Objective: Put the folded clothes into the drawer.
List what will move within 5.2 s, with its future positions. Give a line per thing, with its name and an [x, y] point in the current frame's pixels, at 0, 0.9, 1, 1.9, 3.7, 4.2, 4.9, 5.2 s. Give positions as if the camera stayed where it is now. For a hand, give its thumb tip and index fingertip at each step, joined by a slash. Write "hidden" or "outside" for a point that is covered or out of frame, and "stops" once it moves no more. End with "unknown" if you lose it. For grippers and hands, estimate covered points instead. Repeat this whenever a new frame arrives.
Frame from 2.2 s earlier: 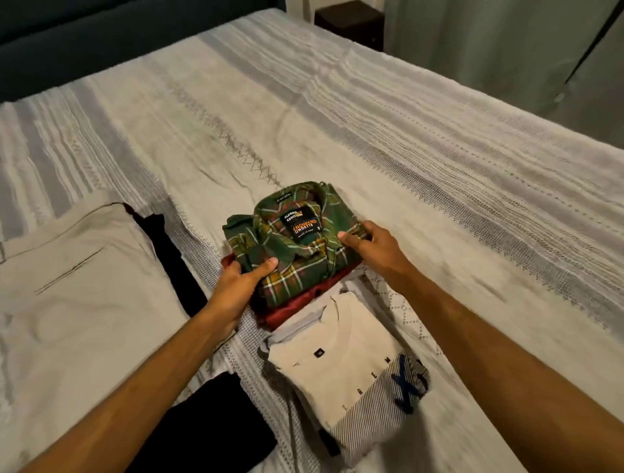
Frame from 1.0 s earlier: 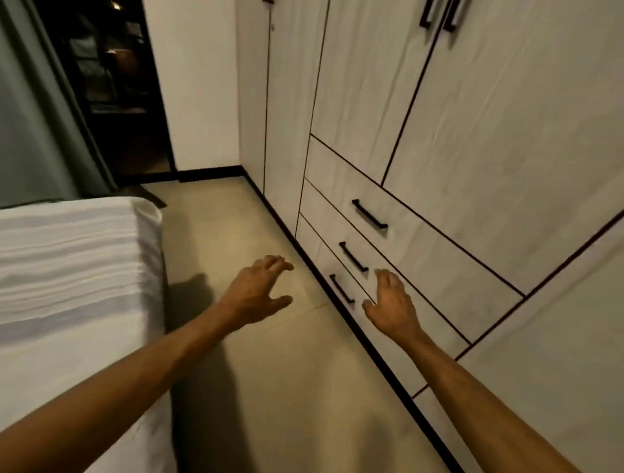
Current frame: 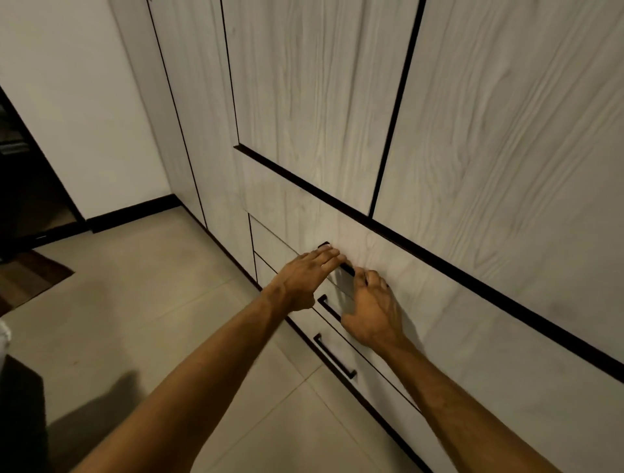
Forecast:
wide wardrobe drawer with black handle: [356, 265] [330, 373] [321, 378] hidden [329, 354] stops
stack of folded beige and black trousers: hidden hidden hidden hidden hidden outside [245, 309] [243, 248]
left hand: [304, 289]/[341, 252] outside/[91, 418] outside/[59, 441] unknown
right hand: [342, 312]/[360, 265] outside/[82, 468] outside unknown

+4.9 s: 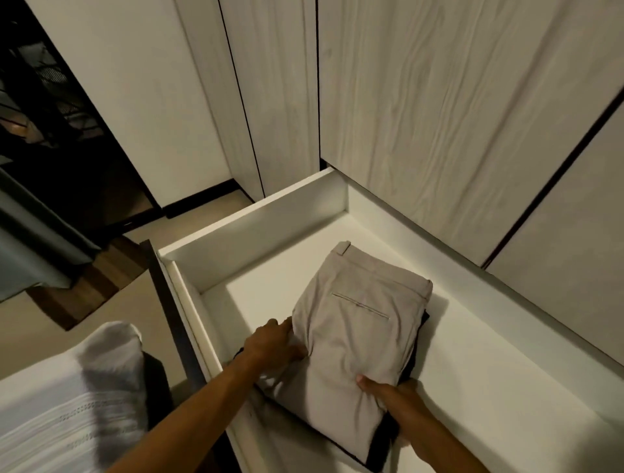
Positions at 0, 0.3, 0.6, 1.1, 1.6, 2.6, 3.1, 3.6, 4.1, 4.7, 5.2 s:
stack of folded beige and black trousers: [346, 346] [338, 282] [323, 251] stops
folded black garment: hidden hidden hidden hidden hidden hidden hidden hidden outside [255, 331] [237, 315]
left hand: [304, 352]/[290, 324] [285, 273]/[278, 251] [266, 282]/[268, 252] [242, 323]/[256, 287] unknown
right hand: [353, 375]/[398, 379] [321, 310]/[364, 324] [312, 280]/[339, 287] [278, 381]/[276, 385] outside unknown

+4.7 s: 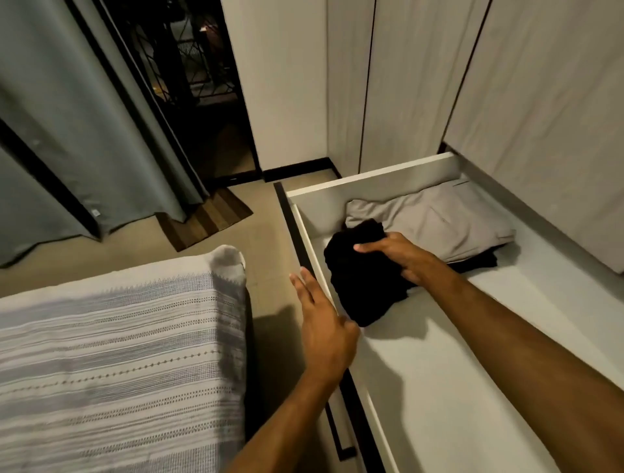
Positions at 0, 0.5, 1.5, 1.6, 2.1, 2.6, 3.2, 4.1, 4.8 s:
folded black garment: [366, 271] [339, 263] hidden hidden hidden hidden [354, 264] stops
folded green plaid shirt stacked with red shirt: outside outside outside outside outside outside outside [522, 332] [544, 300]
left hand: [347, 317]/[304, 266] [341, 311]/[307, 260] outside outside unknown
right hand: [353, 251]/[361, 247] [338, 261]/[352, 246] outside outside outside outside [7, 395]/[9, 403] [536, 338]/[533, 337] [568, 312]/[577, 330]

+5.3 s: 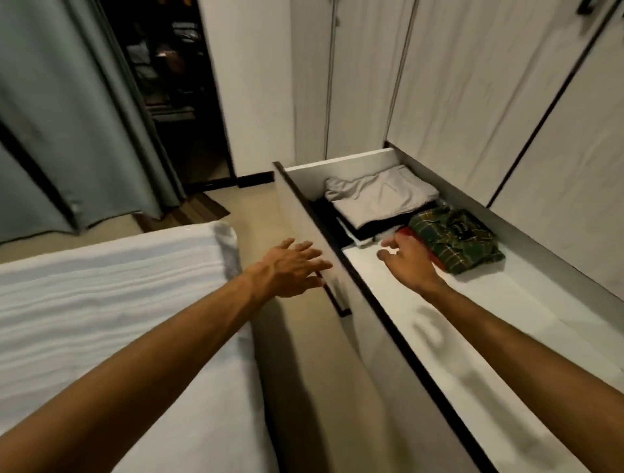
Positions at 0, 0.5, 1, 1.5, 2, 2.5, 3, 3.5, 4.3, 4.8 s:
wide wardrobe drawer with black handle: [449, 312] [449, 312] [449, 312] [449, 312] [449, 312] [449, 312] [449, 312] [449, 312] [478, 247] [498, 223]
folded white T-shirt stack with blue print: outside outside outside outside outside [406, 253] [398, 260] [408, 230] [408, 230] hidden
left hand: [323, 279]/[332, 257] outside outside outside outside/[103, 462] [396, 225]/[390, 219] [401, 251]/[417, 242] [384, 238]/[389, 237] [414, 262]/[404, 226] unknown
right hand: [380, 254]/[383, 249] outside outside outside outside/[127, 464] [471, 233]/[424, 248] [401, 275]/[396, 276] [411, 270]/[413, 270] [443, 312]/[446, 282] unknown

